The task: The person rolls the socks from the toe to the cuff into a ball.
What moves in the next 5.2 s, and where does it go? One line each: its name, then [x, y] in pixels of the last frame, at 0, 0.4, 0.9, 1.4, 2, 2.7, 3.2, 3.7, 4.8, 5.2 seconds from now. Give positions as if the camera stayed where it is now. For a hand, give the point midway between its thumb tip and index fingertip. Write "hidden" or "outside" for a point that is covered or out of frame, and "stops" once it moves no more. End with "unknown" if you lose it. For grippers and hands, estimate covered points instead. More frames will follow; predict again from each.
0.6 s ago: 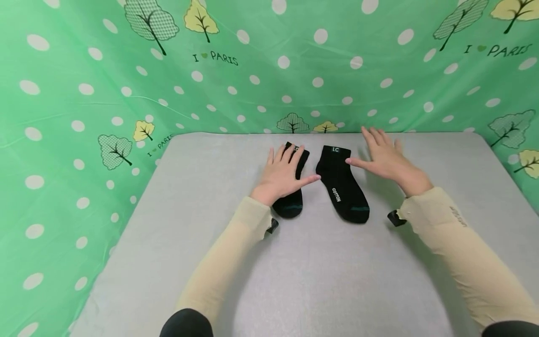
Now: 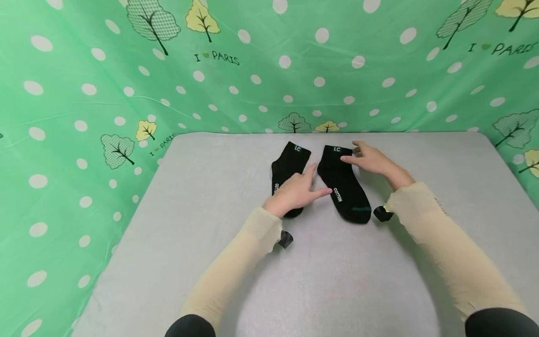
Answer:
black ankle sock: [342, 185] [340, 185] [339, 183] [324, 179] [292, 174] stops
left hand: [321, 176] [333, 190] [335, 190] [315, 182] [279, 180] [275, 186] [277, 195] [281, 207] [281, 214] [279, 213]
right hand: [346, 148] [348, 145] [340, 152] [332, 140] [306, 138] [301, 142] [307, 148] [303, 164] [295, 215] [294, 216]

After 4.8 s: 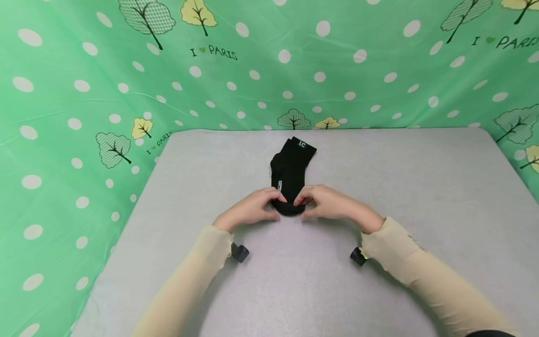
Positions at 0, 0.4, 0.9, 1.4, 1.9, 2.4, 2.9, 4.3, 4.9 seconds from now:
left hand: [281, 213] [279, 211] [279, 207] [278, 206] [276, 202] [277, 205] [275, 208] [272, 201] [271, 196]
right hand: [296, 214] [295, 214] [294, 211] [296, 210] [296, 204] [297, 202] [300, 205] [296, 201] [297, 199]

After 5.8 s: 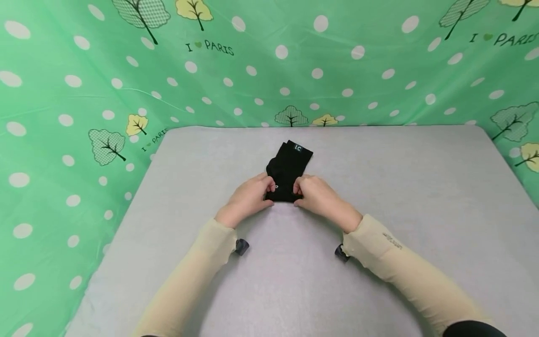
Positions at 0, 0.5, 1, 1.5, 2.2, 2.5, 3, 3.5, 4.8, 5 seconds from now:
left hand: [269, 199] [270, 192] [272, 192] [270, 191] [269, 184] [273, 188] [271, 184] [271, 181] [276, 184] [276, 184]
right hand: [292, 200] [293, 194] [295, 195] [295, 192] [296, 186] [296, 184] [291, 183] [289, 184] [294, 183] [293, 182]

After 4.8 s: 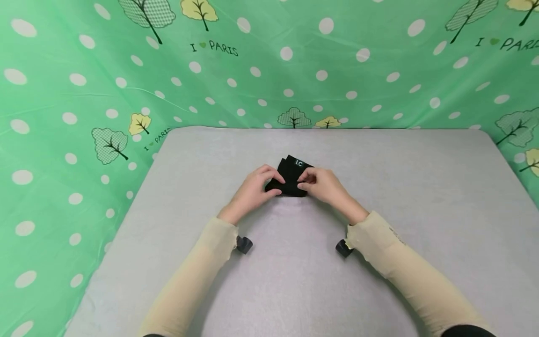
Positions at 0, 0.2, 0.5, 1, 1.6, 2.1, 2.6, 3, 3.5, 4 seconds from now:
left hand: [278, 186] [278, 185] [278, 181] [278, 175] [277, 176] [277, 174] [277, 172] [276, 173] [276, 169] [283, 171]
right hand: [297, 185] [296, 183] [295, 182] [295, 182] [295, 177] [295, 175] [292, 178] [294, 174] [293, 168] [304, 174]

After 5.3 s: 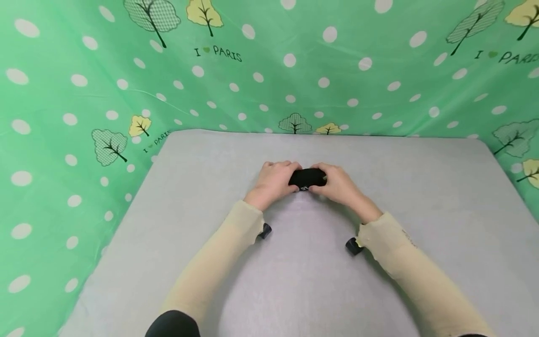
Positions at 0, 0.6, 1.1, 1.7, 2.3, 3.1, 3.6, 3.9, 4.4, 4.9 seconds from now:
black ankle sock: [307, 178] [313, 185] [314, 186] [314, 182] [318, 184] [316, 188] [321, 199] [329, 206] [326, 202] [323, 201]
black ankle sock: [307, 178] [312, 184] [313, 186] [314, 183] [317, 184] [315, 189] [320, 200] [327, 207] [324, 203] [321, 202]
left hand: [297, 178] [311, 186] [312, 186] [311, 182] [315, 189] [314, 184] [319, 197] [324, 204] [322, 200] [324, 199]
right hand: [308, 177] [314, 182] [329, 181] [327, 185] [326, 184] [327, 185] [333, 183] [338, 184] [341, 186] [333, 201]

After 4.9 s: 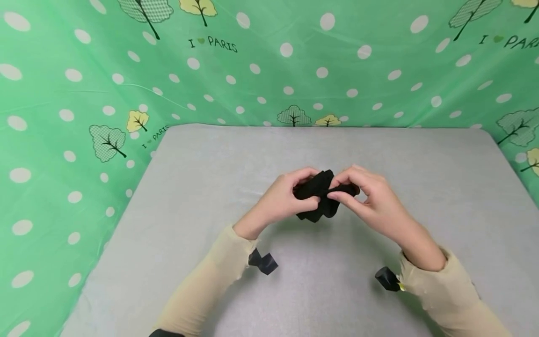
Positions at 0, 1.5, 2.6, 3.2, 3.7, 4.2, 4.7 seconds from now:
black ankle sock: [320, 195] [323, 193] [320, 178] [307, 176] [311, 174] [313, 178] [311, 180]
black ankle sock: [318, 196] [322, 193] [319, 180] [307, 178] [310, 176] stops
left hand: [321, 193] [326, 188] [305, 171] [297, 165] [299, 163] [301, 160] [304, 168]
right hand: [330, 194] [331, 175] [338, 171] [324, 181] [319, 194] [316, 190] [317, 188]

